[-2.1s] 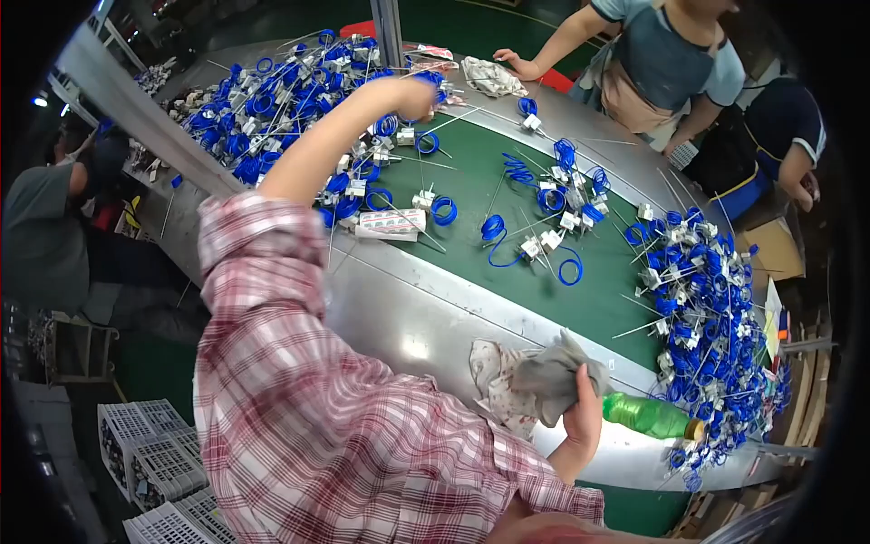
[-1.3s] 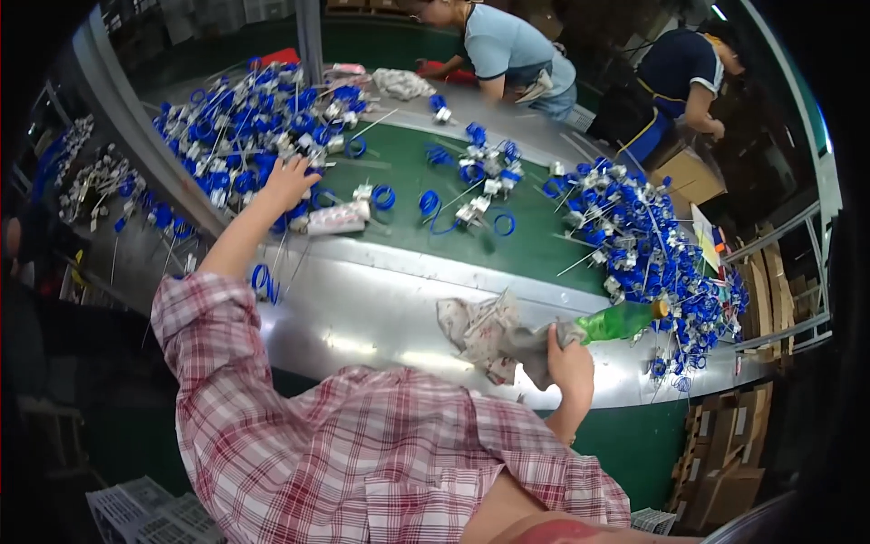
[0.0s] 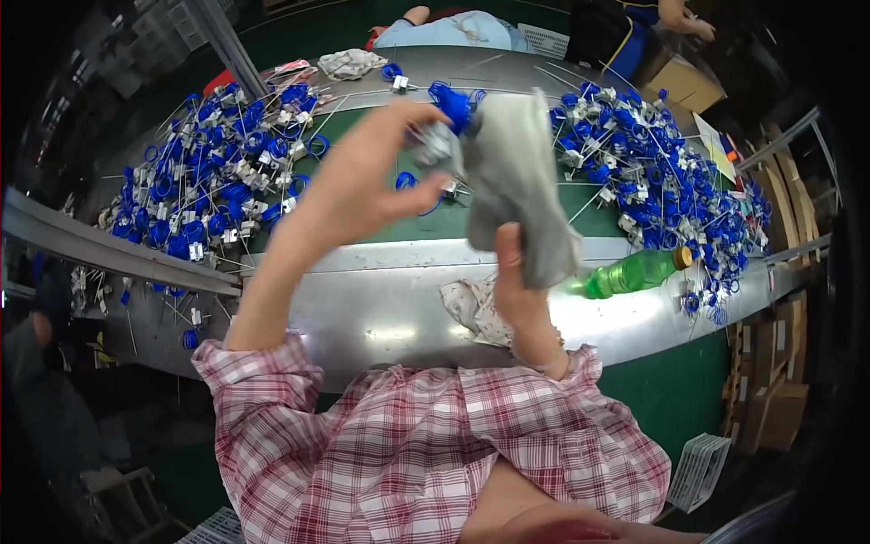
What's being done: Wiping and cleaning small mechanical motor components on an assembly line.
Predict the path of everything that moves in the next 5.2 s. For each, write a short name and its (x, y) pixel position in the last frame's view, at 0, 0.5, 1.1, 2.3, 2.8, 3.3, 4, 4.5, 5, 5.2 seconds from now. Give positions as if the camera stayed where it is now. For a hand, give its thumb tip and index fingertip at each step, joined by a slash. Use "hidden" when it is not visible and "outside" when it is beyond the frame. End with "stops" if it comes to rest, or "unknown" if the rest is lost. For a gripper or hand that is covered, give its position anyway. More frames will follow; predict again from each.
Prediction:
gray wiping cloth: (519, 184) (496, 211) (471, 190) (443, 231) (477, 200) (466, 230) (542, 152) (498, 254) (502, 301) (506, 308)
small component with blue coil: (432, 146) (448, 169) (441, 195) hidden (421, 190) (408, 195) (435, 191) (427, 247) (432, 276) (438, 286)
left hand: (441, 182)/(443, 114) (475, 176)/(443, 136) (459, 197)/(429, 155) (372, 169)/(370, 135) (457, 204)/(403, 122) (456, 210)/(388, 133) (463, 208)/(438, 166) (458, 270)/(454, 254) (462, 311)/(457, 286) (458, 321)/(458, 288)
right hand: (496, 230)/(517, 189) (506, 206)/(492, 188) (465, 188)/(448, 181) (466, 223)/(449, 205) (458, 227)/(449, 210) (485, 211)/(467, 198) (524, 177)/(527, 138) (493, 262)/(490, 235) (494, 307)/(493, 281) (511, 313)/(497, 292)

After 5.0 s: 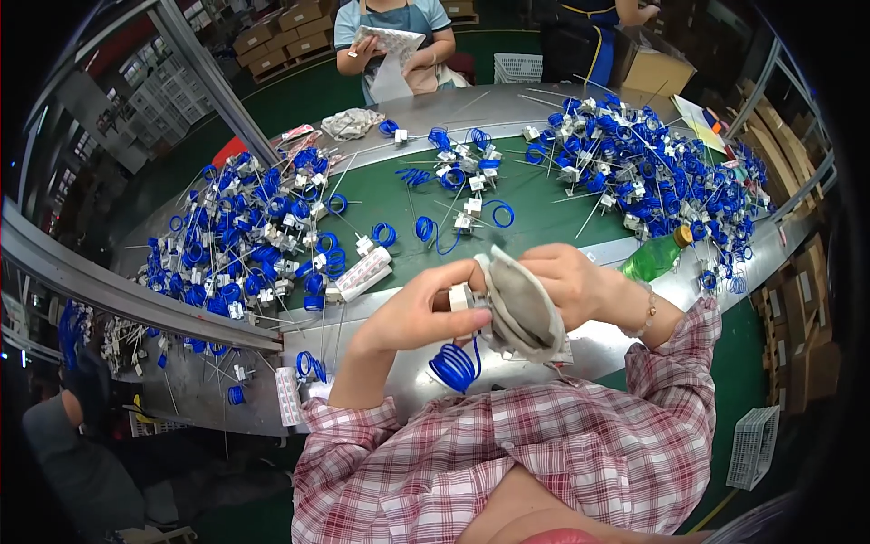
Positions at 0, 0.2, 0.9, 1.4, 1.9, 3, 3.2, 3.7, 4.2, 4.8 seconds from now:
gray wiping cloth: (522, 307) (526, 312) (500, 321) (490, 320) (565, 290) (521, 251) (506, 286) (495, 282) (511, 266) (512, 282)
small component with blue coil: (459, 298) (466, 306) (456, 306) (450, 303) (407, 309) (343, 145) (373, 107) (415, 117) stops
left hand: (489, 318)/(481, 301) (487, 328)/(483, 304) (474, 324)/(476, 305) (467, 320)/(472, 299) (423, 336)/(421, 291) (369, 153)/(354, 149) (378, 111)/(358, 110) (412, 125)/(408, 117) (328, 208)/(327, 210) (365, 245)/(365, 222)
right hand: (516, 314)/(511, 292) (531, 316)/(515, 300) (511, 321)/(501, 306) (502, 317)/(494, 306) (563, 292)/(560, 263) (515, 260)/(511, 241) (511, 262)/(503, 252) (509, 288)/(500, 263) (541, 244)/(518, 239) (540, 259)/(517, 253)

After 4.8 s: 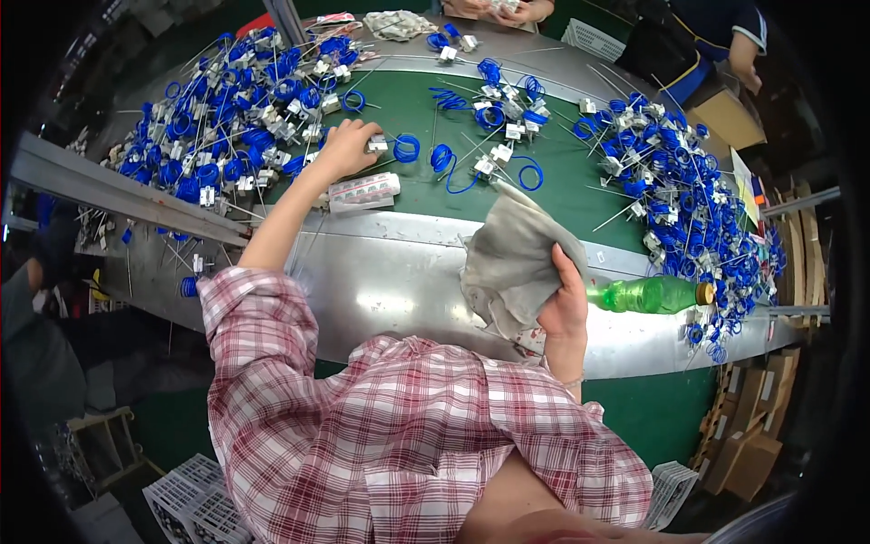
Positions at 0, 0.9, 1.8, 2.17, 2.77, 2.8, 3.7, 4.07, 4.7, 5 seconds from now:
gray wiping cloth: (519, 258) (532, 232) (524, 207) (523, 208) (513, 201) (510, 203) (550, 206) (518, 207) (560, 147) (489, 192)
small component with blue coil: (377, 143) (497, 178) (485, 166) (482, 163) (470, 147) (464, 138) (471, 147) (472, 142) (464, 160) (454, 183)
left hand: (371, 157)/(379, 133) (497, 210)/(491, 162) (488, 194)/(479, 151) (487, 191)/(478, 148) (475, 177)/(462, 133) (472, 172)/(458, 128) (455, 166)/(457, 120) (479, 167)/(461, 123) (444, 126)/(473, 142) (438, 147)/(464, 171)
right hand: (559, 247)/(537, 229) (533, 224)/(524, 200) (536, 196)/(517, 176) (535, 198)/(520, 175) (515, 196)/(501, 177) (513, 200)/(500, 179) (558, 231)/(553, 197) (525, 224)/(523, 188) (546, 189)/(545, 139) (501, 212)/(495, 177)

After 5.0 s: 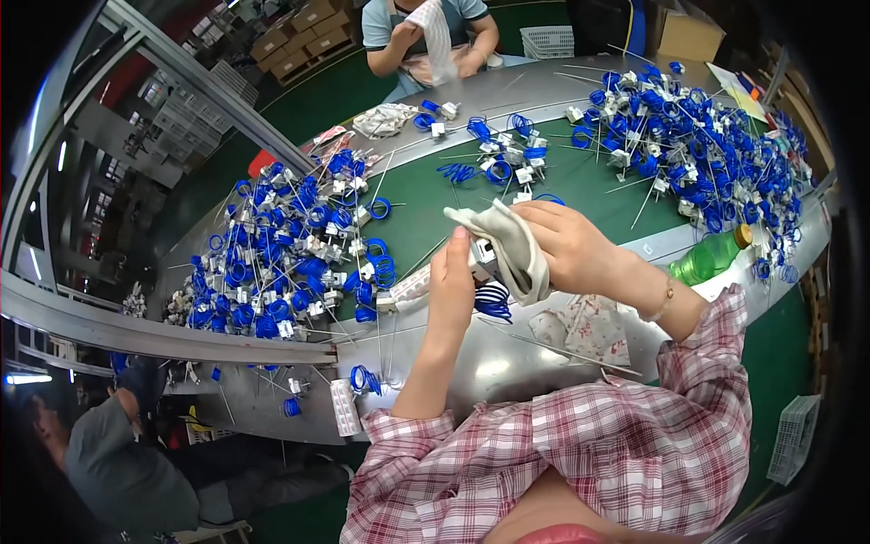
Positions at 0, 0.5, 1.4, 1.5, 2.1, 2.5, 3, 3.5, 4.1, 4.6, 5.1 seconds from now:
gray wiping cloth: (510, 249) (538, 297) (543, 358) (546, 351) (605, 255) (545, 323) (570, 245) (593, 274) (584, 267) (565, 294) (567, 293)
small component with blue coil: (481, 252) (499, 277) (491, 322) (503, 320) (451, 336) (487, 288) (425, 174) (427, 109) (436, 135) stops
small component with blue coil: hidden hidden hidden hidden hidden hidden hidden hidden hidden (356, 248) (332, 230)
left hand: (456, 228)/(487, 237) (476, 245)/(497, 264) (465, 285)/(503, 311) (473, 289)/(506, 312) (420, 306)/(476, 323) (460, 247)/(491, 273) (398, 147)/(432, 164) (411, 101)/(428, 109) (339, 95)/(342, 103) (366, 266)/(360, 256) (344, 240)/(326, 226)
right hand: (527, 260)/(509, 235) (555, 279)/(540, 268) (547, 327)/(562, 321) (555, 323)/(575, 319) (595, 250)/(601, 226) (543, 305)/(526, 282) (576, 237)/(574, 204) (628, 272)/(600, 249) (613, 245)/(584, 240) (592, 276)/(578, 263) (595, 268)/(580, 258)

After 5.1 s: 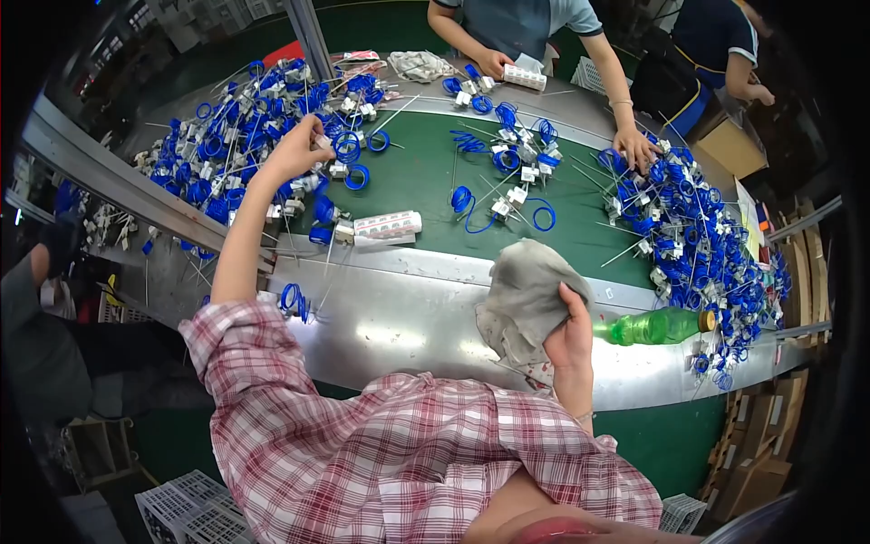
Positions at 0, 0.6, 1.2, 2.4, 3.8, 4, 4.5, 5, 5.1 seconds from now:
gray wiping cloth: (527, 296) (532, 278) (524, 191) (489, 197) (513, 211) (533, 227) (528, 209) (510, 246) (513, 270)
small component with blue coil: (324, 143) (293, 138) (472, 187) (444, 192) (443, 208) (449, 211) (470, 219) (445, 206) (441, 207)
left hand: (331, 157)/(319, 136) (274, 133)/(295, 123) (465, 182)/(477, 151) (431, 181)/(457, 170) (415, 215)/(451, 169) (416, 220)/(459, 172) (445, 240)/(457, 179) (406, 219)/(456, 168) (408, 229)/(455, 168)
right hand: (563, 285)/(552, 270) (567, 269)/(552, 253) (484, 213)/(487, 182) (462, 219)/(466, 174) (509, 208)/(508, 188) (524, 226)/(518, 210) (502, 212)/(497, 198) (512, 234)/(518, 233) (509, 245)/(512, 246)

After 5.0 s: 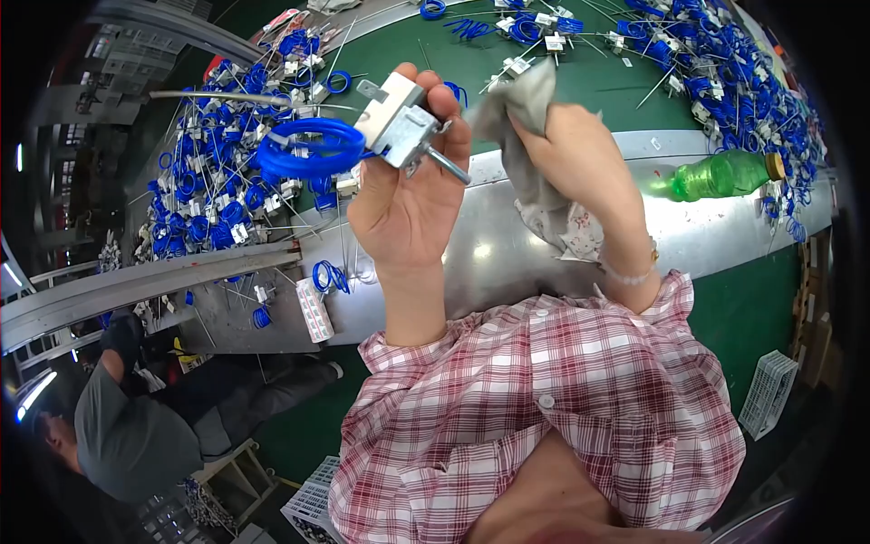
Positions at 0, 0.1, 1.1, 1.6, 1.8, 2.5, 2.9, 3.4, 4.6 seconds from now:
gray wiping cloth: (523, 129) (540, 155) (531, 126) (546, 99) (526, 132) (554, 135) (572, 175) (578, 145) (545, 183)
small component with blue coil: (398, 122) (391, 126) (444, 107) (435, 112) (446, 116) (418, 75) outside outside outside
small component with blue coil: hidden hidden hidden hidden hidden (312, 124) (312, 124) hidden (372, 69)
left hand: (360, 161)/(400, 71) (366, 173)/(395, 71) (423, 124)/(418, 96) (407, 120)/(413, 107) (424, 122)/(420, 117) (415, 76)/(402, 82) outside (248, 28)/(249, 21) (415, 63)/(357, 50)
right hand: (519, 115)/(526, 111) (522, 128)/(528, 128) (480, 141)/(481, 100) (523, 113)/(529, 86) (488, 158)/(484, 126) (543, 129)/(553, 108) (572, 149)/(574, 130) (604, 125)/(584, 117) (585, 171)/(568, 146)

